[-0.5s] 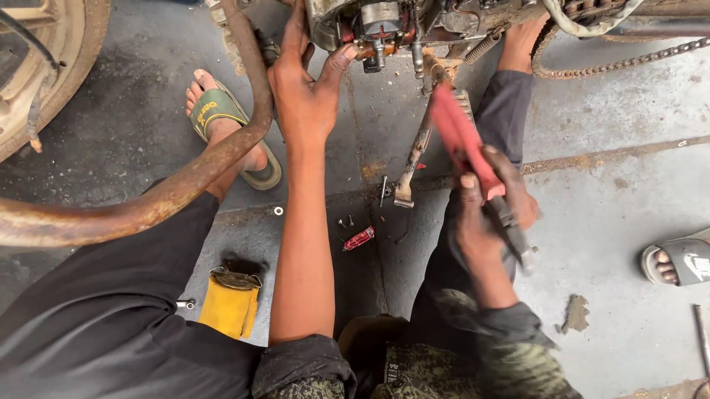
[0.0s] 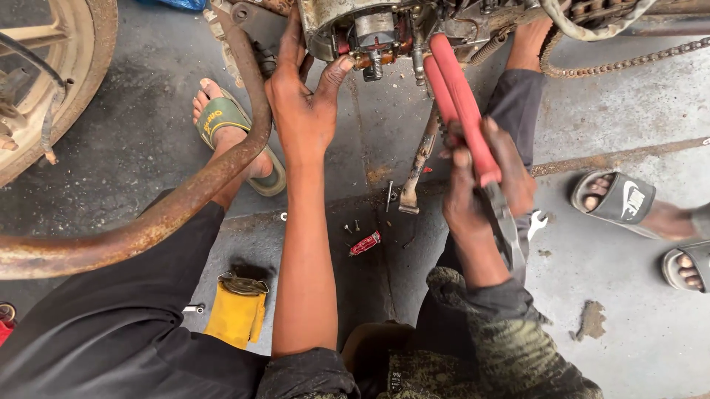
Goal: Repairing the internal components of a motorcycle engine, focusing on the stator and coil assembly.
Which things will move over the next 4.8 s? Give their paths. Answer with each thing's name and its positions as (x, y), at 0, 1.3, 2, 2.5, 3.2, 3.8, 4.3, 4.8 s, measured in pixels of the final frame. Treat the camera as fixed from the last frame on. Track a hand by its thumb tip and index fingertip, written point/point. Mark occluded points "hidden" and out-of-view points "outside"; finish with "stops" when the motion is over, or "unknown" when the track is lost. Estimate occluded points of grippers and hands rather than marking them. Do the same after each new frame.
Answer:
red-handled pliers: (486, 173) (444, 212) (442, 184) (447, 188) (432, 217) (432, 132) (465, 201) (452, 205)
left hand: (353, 62)/(299, 7) (351, 59)/(297, 4) (349, 53)/(297, 5) (349, 53)/(293, 6) (348, 56)/(290, 11) (343, 50)/(288, 7) (351, 54)/(309, 24) (361, 46)/(326, 28)
right hand: (458, 147)/(490, 120) (424, 172)/(449, 143) (420, 152)/(442, 118) (426, 153)/(451, 115) (393, 156)/(419, 113) (394, 104)/(426, 57) (467, 203)/(472, 157) (446, 198)/(462, 160)

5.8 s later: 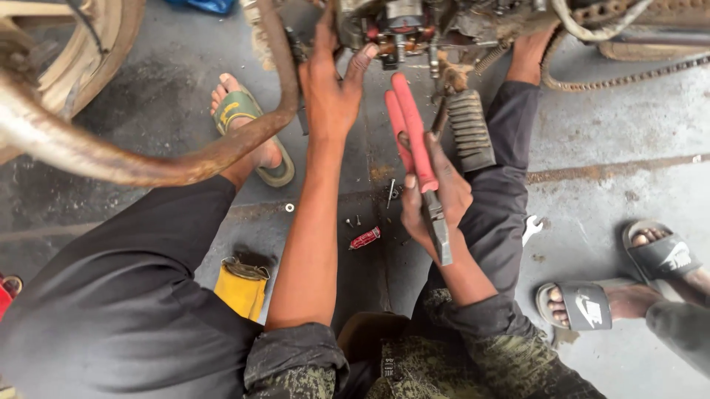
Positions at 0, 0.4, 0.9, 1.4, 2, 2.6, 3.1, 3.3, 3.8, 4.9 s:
red-handled pliers: (426, 180) (398, 165) (402, 154) (439, 127) (516, 234) hidden hidden hidden hidden hidden
small screw: (349, 222) (349, 222) (349, 222) (349, 222) (349, 222) (349, 222) hidden hidden hidden (352, 207)
left hand: (372, 43)/(330, 2) (347, 44)/(330, 5) (356, 48)/(335, 6) (379, 48)/outside (378, 39)/outside (368, 135)/(365, 114) (311, 227)/(304, 219) (318, 231)/(313, 219) (333, 225)/(326, 221) (359, 204)/(357, 200)
right hand: (414, 165)/(436, 128) (385, 152)/(410, 117) (391, 145)/(411, 109) (415, 123)/(453, 79) (497, 222)/(521, 191) (538, 332)/(541, 334) (366, 241)/(360, 231) (347, 234)/(344, 219) (352, 229)/(349, 222) (367, 210)/(363, 205)

